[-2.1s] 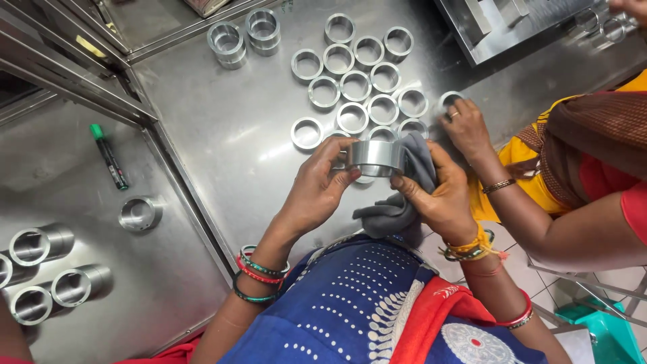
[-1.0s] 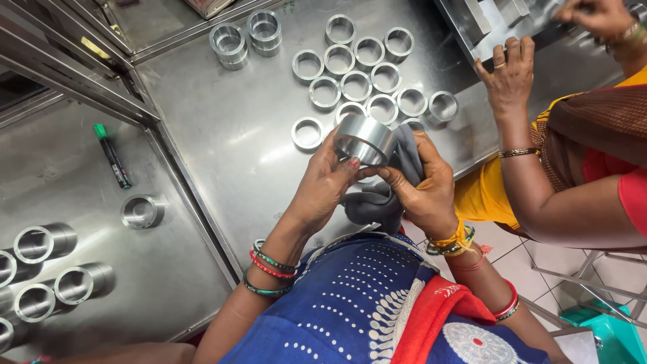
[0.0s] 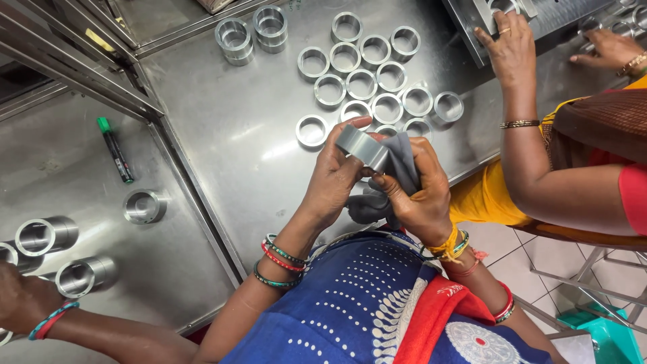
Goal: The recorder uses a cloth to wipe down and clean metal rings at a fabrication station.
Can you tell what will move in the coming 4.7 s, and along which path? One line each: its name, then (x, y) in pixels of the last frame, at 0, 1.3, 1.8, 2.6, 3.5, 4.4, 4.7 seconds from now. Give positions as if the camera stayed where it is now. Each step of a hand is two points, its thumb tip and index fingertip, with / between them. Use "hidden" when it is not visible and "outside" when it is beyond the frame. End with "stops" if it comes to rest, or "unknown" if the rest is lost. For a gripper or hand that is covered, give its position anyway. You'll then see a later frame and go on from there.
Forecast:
gray cloth: (394, 177) (375, 156) (469, 207) (425, 184) (376, 175) (402, 195) (400, 186)
shiny metal ring: (363, 149) (339, 154) (312, 174) (258, 197) stops
shiny metal ring: (369, 172) (369, 172) (369, 172) (378, 174) (381, 186) (385, 150) (372, 146)
left hand: (359, 162)/(368, 120) (312, 127)/(353, 128) (329, 170)/(318, 156) (373, 191)/(373, 178) (385, 217)/(383, 207) (373, 170)/(368, 125) (364, 168)/(361, 116)
right hand: (370, 177)/(386, 142) (382, 165)/(359, 148) (474, 179)/(465, 158) (418, 186)/(423, 165) (389, 193)/(374, 162) (393, 182)/(403, 145) (385, 175)/(397, 137)

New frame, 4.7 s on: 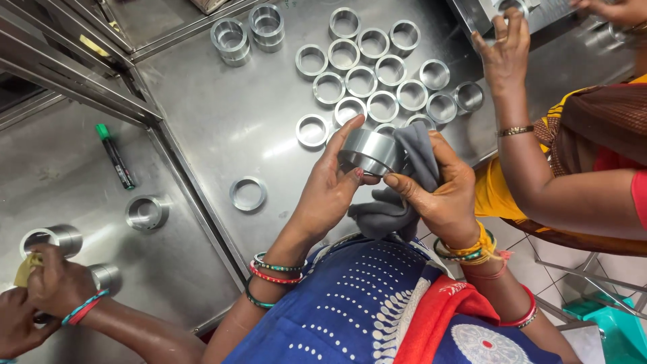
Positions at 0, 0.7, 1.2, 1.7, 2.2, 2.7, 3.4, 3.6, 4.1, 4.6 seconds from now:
gray cloth: (401, 192) (395, 195) (391, 194) (375, 178) (378, 217) (392, 210) (399, 203) stops
shiny metal ring: (371, 153) (372, 153) (373, 145) (355, 140) (331, 151) (306, 116) (254, 122) (253, 122) (245, 119) (271, 123)
left hand: (364, 171)/(362, 116) (358, 160)/(359, 112) (356, 172)/(359, 107) (346, 142)/(349, 102) (317, 155)/(335, 85) (327, 132)/(294, 70) (267, 142)/(226, 91) (263, 140)/(224, 93) (260, 137)/(214, 95) (282, 121)/(252, 104)
right hand: (385, 180)/(399, 140) (386, 176)/(393, 145) (385, 169)/(396, 136) (368, 179)/(368, 157) (393, 213)/(372, 195) (402, 205)/(390, 194) (409, 199)/(399, 189) stops

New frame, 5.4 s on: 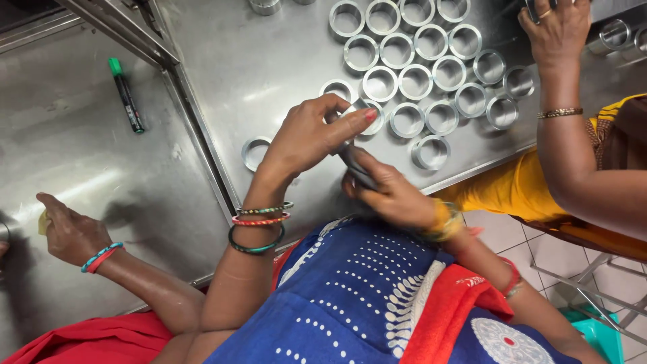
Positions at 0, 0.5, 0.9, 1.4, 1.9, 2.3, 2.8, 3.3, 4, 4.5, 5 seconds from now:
gray cloth: (358, 170) (387, 192) (388, 189) (393, 188) (395, 189) (394, 189) (394, 190) (397, 186) (381, 150) (413, 138) (429, 188)
shiny metal ring: (351, 121) (304, 127) (325, 116) (322, 105) (329, 109) (334, 104) (318, 92) (262, 130) (296, 121) stops
shiny metal ring: (338, 96) (338, 96) (338, 96) (338, 96) (338, 96) (338, 96) (338, 96) (338, 96) (385, 157) (412, 163) (416, 144)
left hand: (370, 116)/(353, 123) (341, 118)/(368, 99) (365, 97)/(373, 96) (365, 84)/(341, 97) (359, 99)/(361, 93) (363, 90)/(354, 90) (344, 85)/(317, 91) (292, 128)/(285, 107) (386, 167)/(387, 158) (402, 191)/(400, 176) (397, 155)/(408, 126)
right hand: (366, 186)/(352, 164) (396, 195)/(384, 172) (398, 188)/(388, 166) (402, 187)/(393, 166) (402, 186)/(393, 164) (403, 187)/(394, 164) (402, 187)/(392, 164) (404, 187)/(395, 164) (407, 166)/(393, 141) (416, 169)/(407, 132) (421, 176)/(436, 142)

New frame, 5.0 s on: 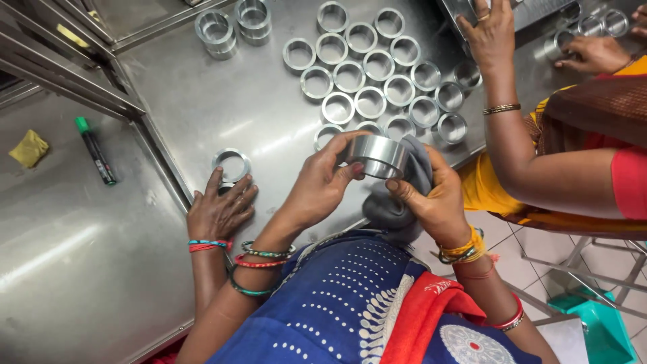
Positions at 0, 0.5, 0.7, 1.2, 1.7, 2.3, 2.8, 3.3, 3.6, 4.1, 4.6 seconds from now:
gray cloth: (400, 194) (398, 184) (392, 187) (394, 197) (421, 200) (376, 207) (379, 197) (388, 193) (395, 174) (388, 197) (434, 209)
shiny metal ring: (378, 156) (373, 144) (374, 143) (308, 153) (245, 196) hidden hidden hidden hidden hidden hidden
shiny metal ring: (329, 139) (329, 139) (329, 139) (329, 139) (334, 135) (391, 172) (388, 163) (380, 142) (374, 134) (328, 159) (320, 163)
left hand: (364, 167)/(370, 138) (359, 160)/(366, 104) (365, 165)/(368, 106) (323, 152)/(314, 141) (324, 165)/(337, 142) (375, 201)/(376, 184) (376, 198)/(375, 174) (364, 151)/(370, 111) (357, 149)/(362, 99) (302, 136)/(331, 139) (292, 143)/(324, 158)
right hand: (390, 184)/(400, 150) (382, 170)/(396, 135) (384, 172)/(396, 136) (388, 183)/(392, 156) (413, 188)/(418, 160) (378, 174)/(374, 149) (388, 174)/(378, 149) (385, 170)/(399, 137) (382, 159)/(394, 124) (385, 178)/(397, 157) (436, 182)/(442, 167)

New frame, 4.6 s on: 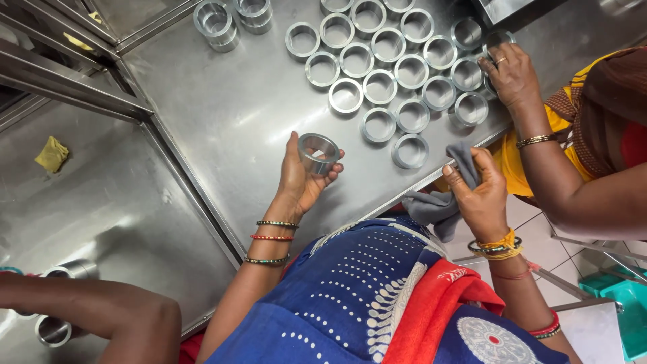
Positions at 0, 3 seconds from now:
right hand: (444, 168)/(451, 151) (457, 306)/(451, 293)

